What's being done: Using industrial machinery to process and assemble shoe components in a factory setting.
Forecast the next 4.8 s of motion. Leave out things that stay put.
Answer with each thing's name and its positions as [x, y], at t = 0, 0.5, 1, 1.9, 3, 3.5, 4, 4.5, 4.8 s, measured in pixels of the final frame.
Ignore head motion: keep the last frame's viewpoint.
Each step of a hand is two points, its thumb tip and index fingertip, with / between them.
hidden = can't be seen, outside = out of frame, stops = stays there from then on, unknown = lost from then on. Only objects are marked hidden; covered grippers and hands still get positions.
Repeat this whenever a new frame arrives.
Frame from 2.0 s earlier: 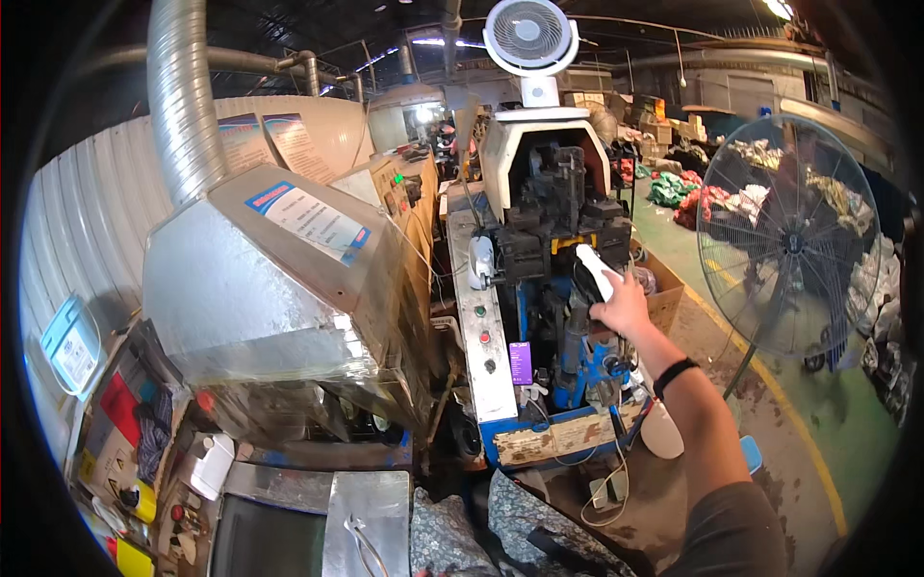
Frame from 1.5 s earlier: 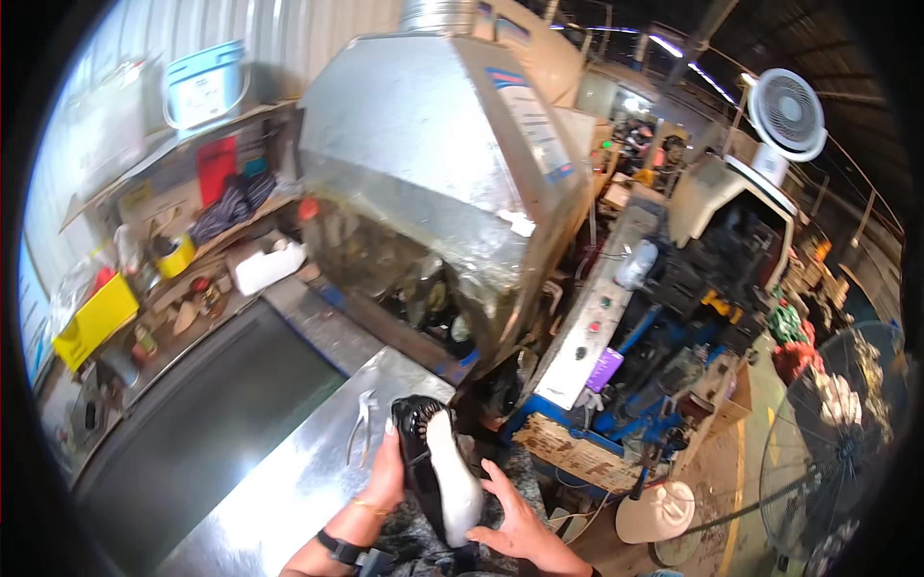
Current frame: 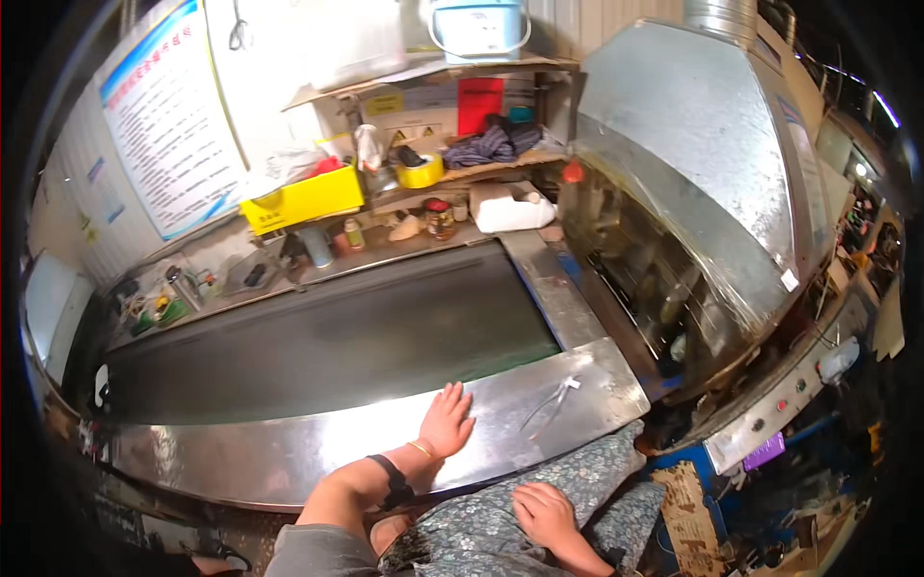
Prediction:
black shoe with white insole on a last: hidden hidden hidden hidden hidden hidden [246, 459] [317, 456] [352, 446]
left hand: [472, 423]/[469, 399] [461, 449]/[459, 425] [459, 454]/[456, 428] [458, 453]/[455, 428] [458, 452]/[456, 428] [466, 456]/[463, 431] [423, 451]/[421, 427] [354, 473]/[347, 460] [363, 473]/[331, 451]

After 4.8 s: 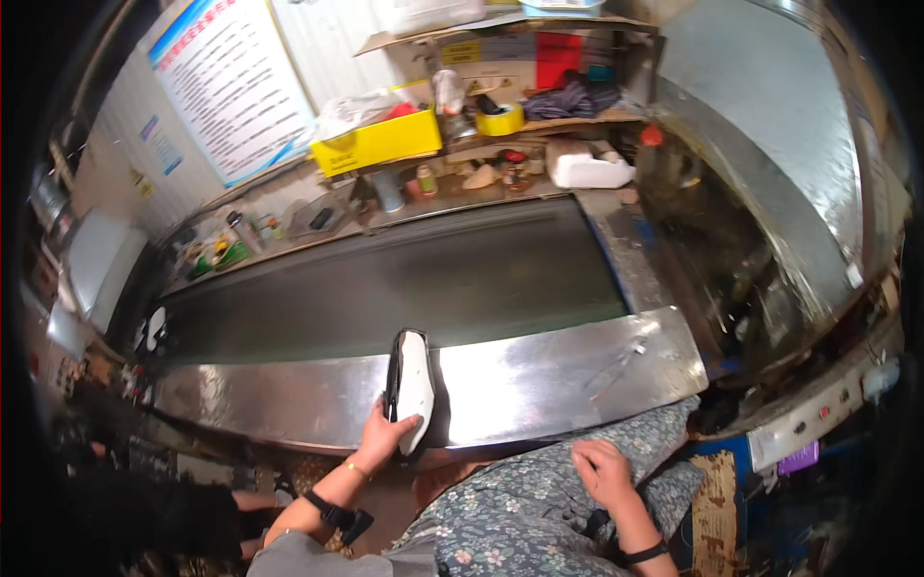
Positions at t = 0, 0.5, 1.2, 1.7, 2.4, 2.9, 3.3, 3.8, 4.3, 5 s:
black shoe with white insole on a last: [410, 389] [653, 501] [639, 477] [620, 481] [634, 468] [628, 459] [639, 469] [604, 433] hidden hidden
left hand: [417, 418]/[386, 394] [669, 408]/[674, 418] [659, 432]/[665, 408] [640, 443]/[647, 419] [644, 413]/[638, 426] [609, 449]/[606, 431] [672, 395]/[662, 409] [593, 368]/[606, 381] [590, 495]/[599, 492] [598, 491]/[603, 485]
right hand: [575, 456]/[577, 445] [644, 464]/[673, 436] [643, 483]/[634, 497] [646, 469]/[615, 476] [636, 470]/[644, 458] [630, 472]/[650, 457] [681, 411]/[674, 424] [588, 477]/[619, 444] unknown

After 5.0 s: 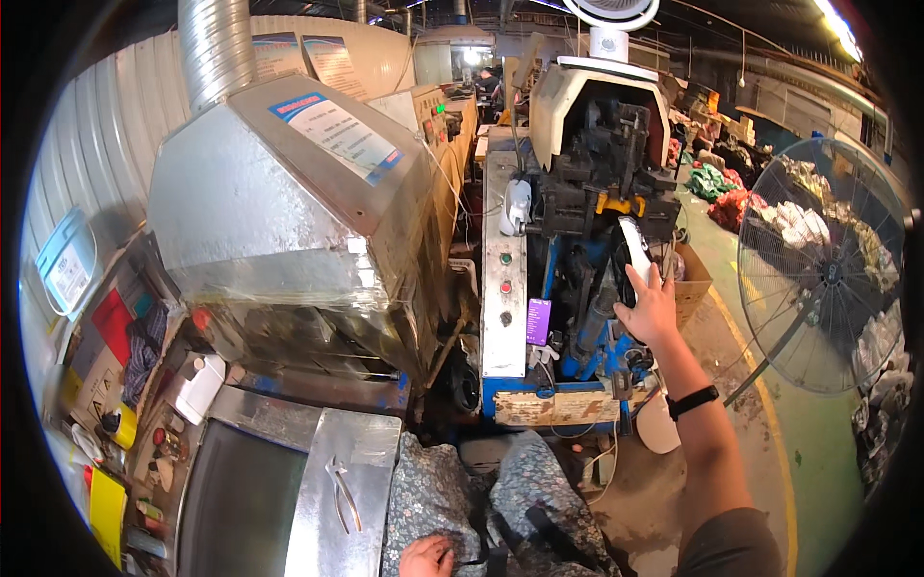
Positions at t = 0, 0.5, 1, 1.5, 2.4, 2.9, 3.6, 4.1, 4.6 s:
black shoe with white insole on a last: [632, 260] [614, 239] hidden hidden [646, 281] stops
black shoe with white insole on a last: hidden hidden hidden hidden [413, 556] [428, 542] [436, 543] [422, 540] [406, 539]
left hand: [450, 552]/[448, 545] [404, 560]/[404, 551] unknown
right hand: [621, 311]/[630, 266] [622, 270]/[626, 236] unknown

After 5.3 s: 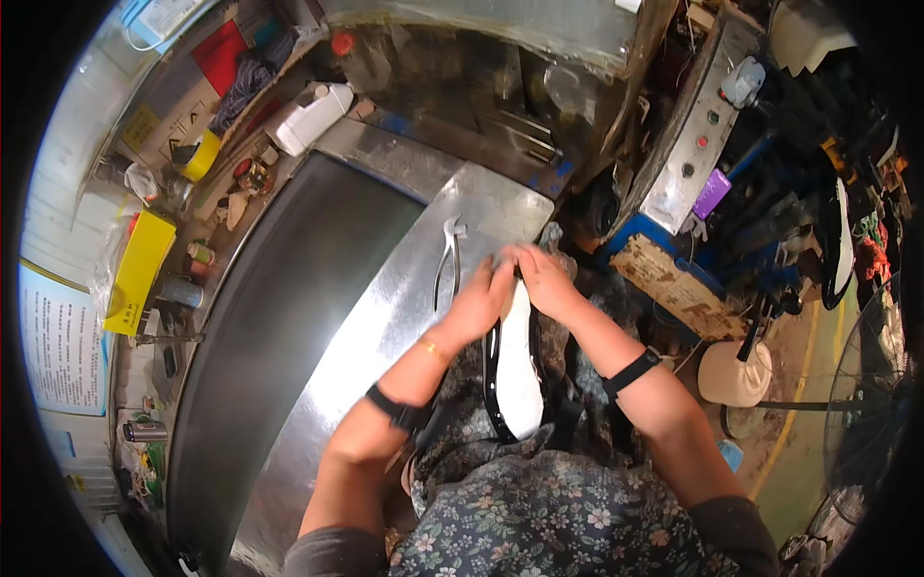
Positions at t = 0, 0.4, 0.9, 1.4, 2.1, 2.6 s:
black shoe with white insole on a last: [837, 241] [837, 241] [834, 237] [600, 294] [533, 228] [448, 319]
black shoe with white insole on a last: [515, 356] [502, 339] [389, 327] [408, 335] [398, 318] [533, 143]
left hand: [510, 288]/[489, 272] [495, 375]/[493, 346] [429, 400]/[417, 368] [499, 283]/[524, 255] [403, 320]/[371, 297] [419, 305]/[427, 298]
right hand: [525, 253]/[522, 257] [539, 235]/[533, 236] [818, 250]/[844, 229] [596, 384]/[674, 303] [580, 246]/[575, 236] [467, 346]/[470, 292]

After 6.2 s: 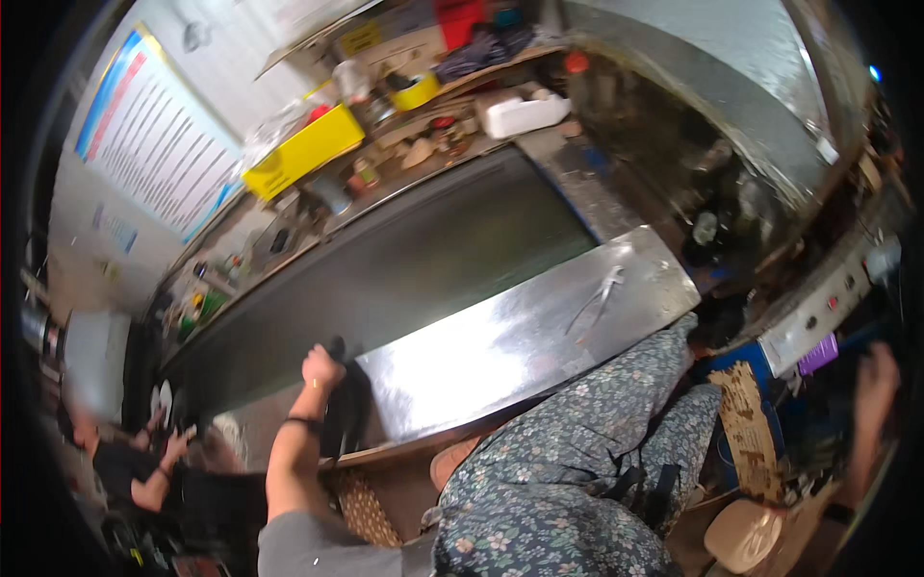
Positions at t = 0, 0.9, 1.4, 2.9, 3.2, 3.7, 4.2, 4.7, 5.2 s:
black shoe with white insole on a last: hidden hidden hidden hidden hidden hidden hidden [863, 397] [599, 463]
black shoe with white insole on a last: [344, 400] [607, 434] [602, 411] [609, 404] [612, 415] [607, 421] [514, 331] [671, 199] [671, 199]
left hand: [332, 365]/[320, 354] [685, 360]/[685, 382] [653, 367]/[661, 342] [607, 379]/[609, 371] [653, 309]/[659, 337] [614, 451]/[599, 402] [507, 419]/[522, 365] [665, 413]/[674, 390] [578, 430]/[584, 407]
right hand: [872, 361]/[877, 344] [650, 420]/[664, 388] [661, 421]/[650, 431] [642, 404]/[657, 387] [690, 333]/[677, 344] [696, 335]/[658, 334] unknown

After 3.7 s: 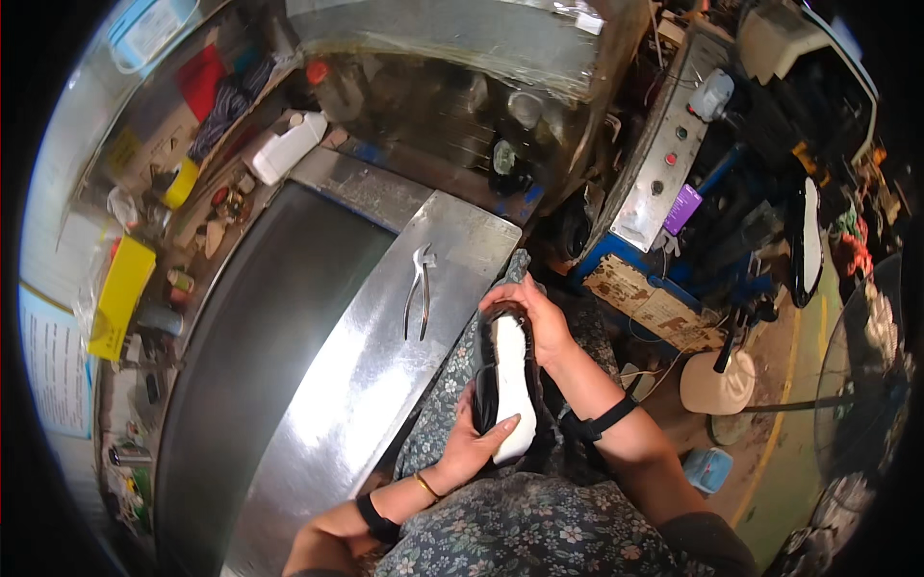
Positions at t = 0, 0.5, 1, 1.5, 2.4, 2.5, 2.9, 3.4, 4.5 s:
black shoe with white insole on a last: [807, 241] [805, 216] [723, 247] [497, 444] [492, 319] [597, 288] [816, 222] [819, 228] [811, 219]
black shoe with white insole on a last: [507, 382] [372, 354] [451, 153] stops
left hand: [514, 418]/[474, 381] [406, 441]/[383, 389] [533, 363]/[532, 335] [464, 421]/[458, 398] [433, 345]/[445, 312] [490, 392]/[487, 338] [458, 407]/[460, 391] [495, 419]/[494, 406] [498, 390]/[496, 382]
right hand: [524, 274]/[485, 293] [781, 226]/[799, 194] [682, 335]/[729, 275] [516, 436]/[506, 426] [513, 358]/[507, 302] [614, 344]/[615, 276] [801, 251]/[820, 219] [807, 255]/[819, 218] [775, 249]/[799, 222]

